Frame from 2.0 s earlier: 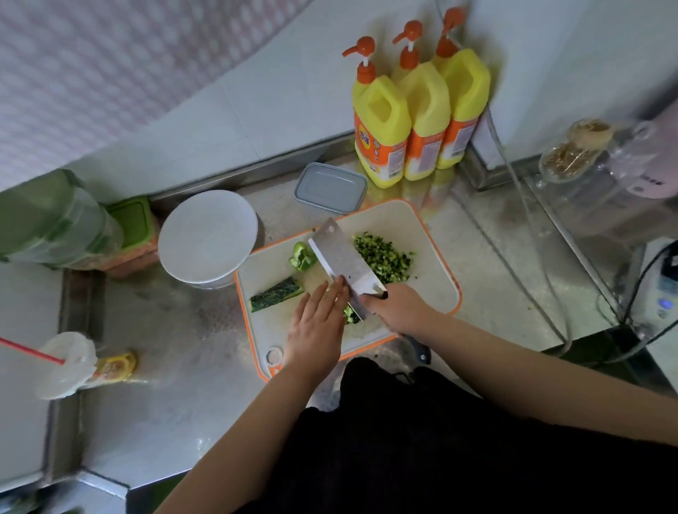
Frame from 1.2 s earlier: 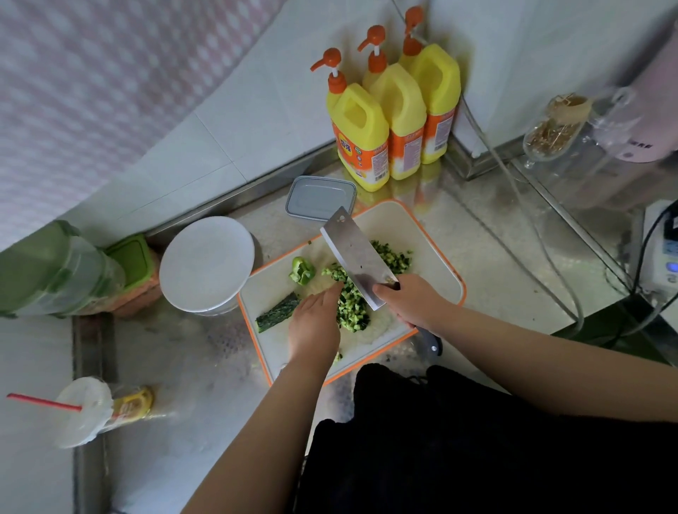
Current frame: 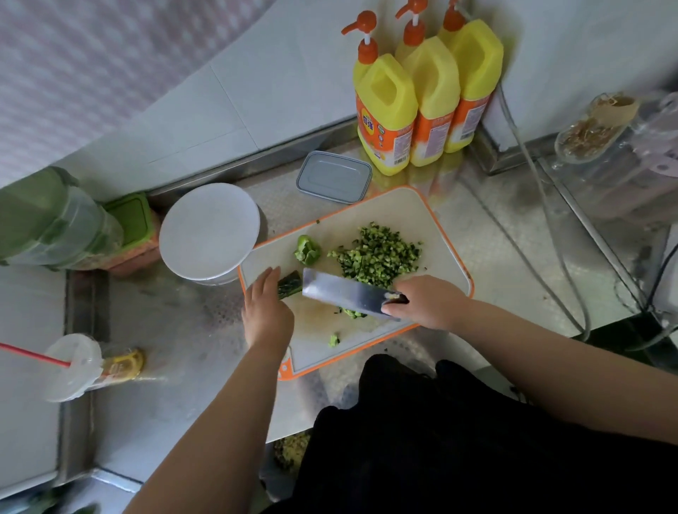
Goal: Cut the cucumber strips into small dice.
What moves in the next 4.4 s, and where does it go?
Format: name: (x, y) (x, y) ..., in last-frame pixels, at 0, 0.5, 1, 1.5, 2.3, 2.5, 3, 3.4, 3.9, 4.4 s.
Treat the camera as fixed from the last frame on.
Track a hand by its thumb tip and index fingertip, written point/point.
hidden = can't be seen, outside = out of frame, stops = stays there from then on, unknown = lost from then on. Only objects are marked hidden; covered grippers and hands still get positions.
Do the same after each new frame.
steel cleaver with black handle: (346, 293) (339, 318) (361, 274) (359, 277) (426, 279) (425, 275) (417, 250) (403, 246) (307, 274) (309, 302)
dark green cucumber section: (284, 286) (286, 287) (303, 300) hidden hidden hidden hidden hidden (325, 313) (326, 323)
left hand: (271, 307)/(275, 267) (284, 295)/(280, 279) (302, 310)/(295, 292) (337, 299)/(326, 271) (390, 263)/(388, 242) (376, 254)/(372, 239) (371, 256)/(371, 258) (332, 276)/(351, 251) (317, 322)/(314, 302) (318, 328)/(307, 316)
right hand: (385, 303)/(409, 306) (376, 319)/(396, 322) (390, 290)/(409, 303) (396, 287)/(415, 280) (440, 308)/(469, 293) (454, 304)/(479, 297) (454, 282)/(471, 284) (443, 272)/(457, 281) (345, 291)/(355, 286) (346, 304)/(359, 308)

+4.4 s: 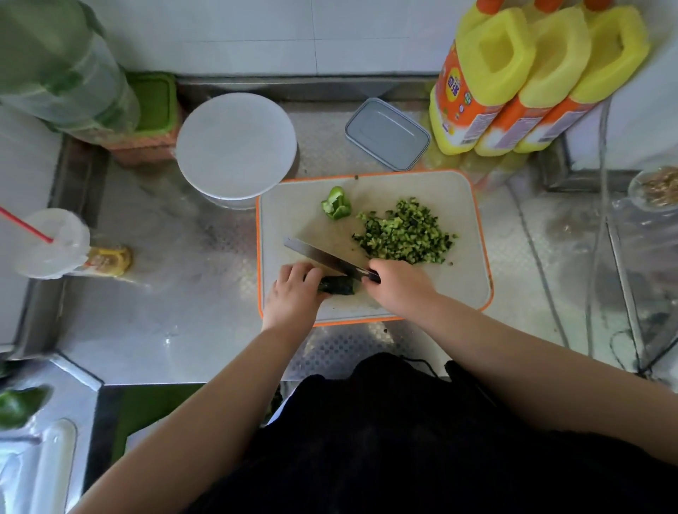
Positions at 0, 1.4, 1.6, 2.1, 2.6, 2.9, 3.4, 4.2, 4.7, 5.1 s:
steel cleaver with black handle: (327, 260) (334, 270) (330, 270) (331, 261) (332, 273) (325, 270) (333, 265) (324, 272) stops
left hand: (326, 289)/(317, 272) (335, 291)/(334, 289) (333, 292)/(333, 290) (330, 290)/(332, 290) (331, 290)/(331, 291) (329, 290)/(330, 290) (327, 290)/(328, 292) (322, 292)/(328, 289) (320, 303)/(329, 294) (324, 297)/(329, 294)
right hand: (364, 275)/(376, 283) (368, 291)/(381, 302) (367, 291)/(377, 300) (358, 291)/(373, 299) (368, 297)/(378, 306) (370, 298)/(369, 300) (361, 293)/(376, 300) (363, 303)/(366, 308) (361, 296)/(375, 305) (359, 295)/(373, 306)

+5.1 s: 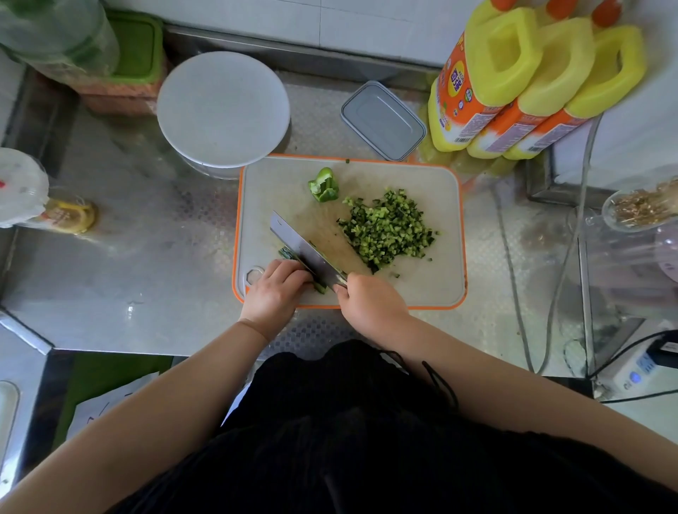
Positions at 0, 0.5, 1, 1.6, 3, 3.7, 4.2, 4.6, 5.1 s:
steel cleaver with black handle: (307, 251) (299, 253) (310, 247) (300, 255) (308, 275) (310, 283) (308, 283) (361, 239) (362, 221)
dark green cucumber section: (304, 269) (304, 269) (304, 269) (308, 263) (320, 264) (325, 263) (330, 265) (328, 268) (332, 263)
left hand: (302, 280)/(306, 277) (300, 282)/(305, 276) (302, 277)/(305, 278) (298, 278)/(303, 275) (270, 235)/(288, 229) (310, 241)/(306, 253) (309, 240)/(324, 251) (313, 261)/(323, 230) (325, 276)/(310, 257)
right hand: (338, 281)/(350, 293) (340, 288)/(340, 289) (336, 279)/(350, 290) (335, 290)/(337, 296) (346, 299)/(352, 277) (338, 304)/(346, 288) (342, 305)/(352, 291) (379, 268)/(395, 274) (381, 263)/(400, 267)

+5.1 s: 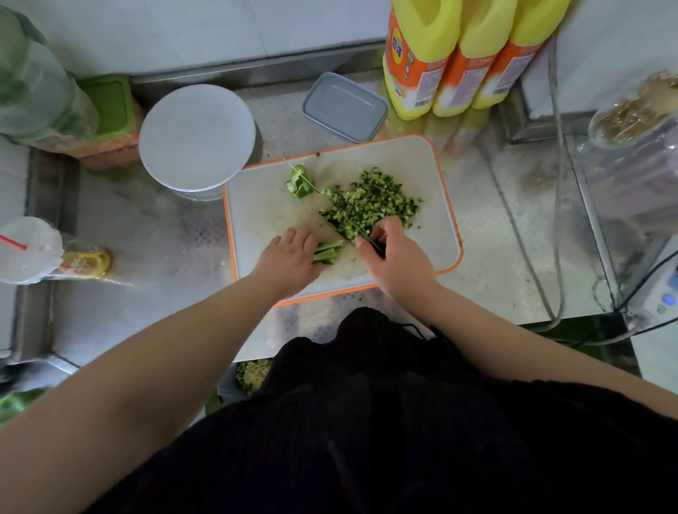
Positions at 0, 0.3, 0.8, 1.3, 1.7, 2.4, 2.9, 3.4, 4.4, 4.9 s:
steel cleaver with black handle: (329, 203) (314, 213) (321, 225) (308, 222) (306, 233) (308, 233) (315, 225) (297, 238) (291, 242) (305, 228)
dark green cucumber section: (323, 252) (312, 246) (313, 248) (309, 245) (311, 246) (308, 245) (311, 254) (307, 259) hidden hidden
left hand: (318, 266)/(302, 252) (313, 257)/(291, 251) (315, 259)/(295, 244) (311, 250)/(286, 228) (308, 253)/(302, 254) (307, 256)/(304, 255) (308, 254)/(305, 257) (305, 260)/(304, 261) stops
right hand: (357, 239)/(377, 239) (345, 245)/(360, 245) (350, 256)/(361, 271) (336, 253)/(354, 270) (344, 260)/(351, 268) (342, 259)/(355, 273) (344, 255)/(356, 267) (333, 263)/(343, 272) (330, 266)/(337, 275) (336, 254)/(348, 264)

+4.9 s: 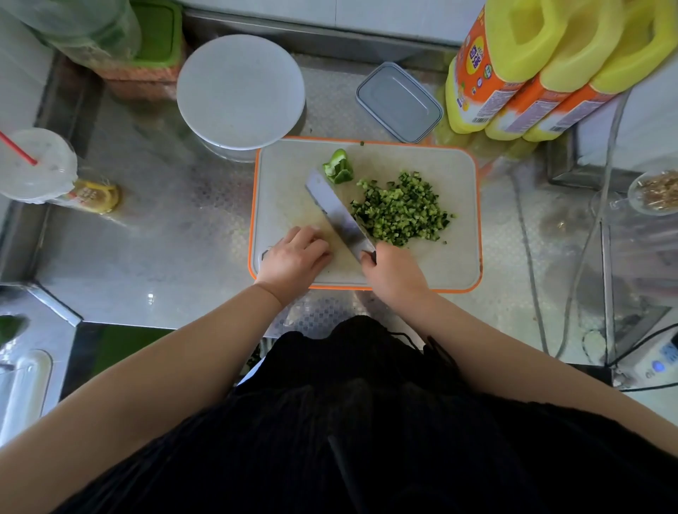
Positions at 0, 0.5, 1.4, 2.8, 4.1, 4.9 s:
steel cleaver with black handle: (339, 216) (316, 231) (312, 232) (304, 234) (327, 221) (316, 230)
dark green cucumber section: hidden hidden hidden (316, 268) (304, 263) (314, 252)
left hand: (326, 251)/(321, 251) (321, 252)/(319, 253) (319, 255)/(316, 256) (309, 262)/(306, 263) (309, 270)/(292, 249) (323, 266)/(307, 243)
right hand: (364, 251)/(373, 263) (352, 265)/(355, 272) (348, 267)/(351, 273) (338, 265)/(348, 274) (355, 255)/(369, 265) (353, 256)/(364, 264)

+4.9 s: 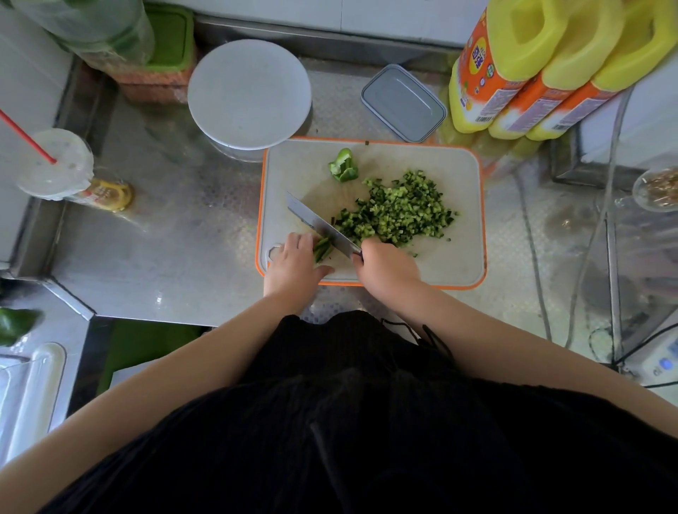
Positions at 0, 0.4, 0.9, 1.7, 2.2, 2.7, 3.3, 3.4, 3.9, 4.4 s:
steel cleaver with black handle: (322, 227) (323, 214) (322, 219) (318, 225) (310, 237) (317, 223) (330, 219) (330, 216) (349, 209) (385, 201)
left hand: (328, 262)/(313, 240) (325, 255)/(319, 253) (324, 253)/(322, 255) (319, 256)/(316, 258) (318, 257)/(316, 259) (314, 259)/(311, 258) (308, 257)/(309, 259) (298, 254)/(304, 251) (303, 247)/(321, 215) (329, 224)/(334, 222)
right hand: (358, 252)/(368, 259) (356, 246)/(367, 255) (350, 251)/(359, 257) (347, 257)/(358, 263) (346, 263)/(352, 269) (348, 253)/(360, 263) (354, 250)/(365, 262) (357, 251)/(370, 265) (364, 248)/(381, 262) (398, 243)/(418, 259)

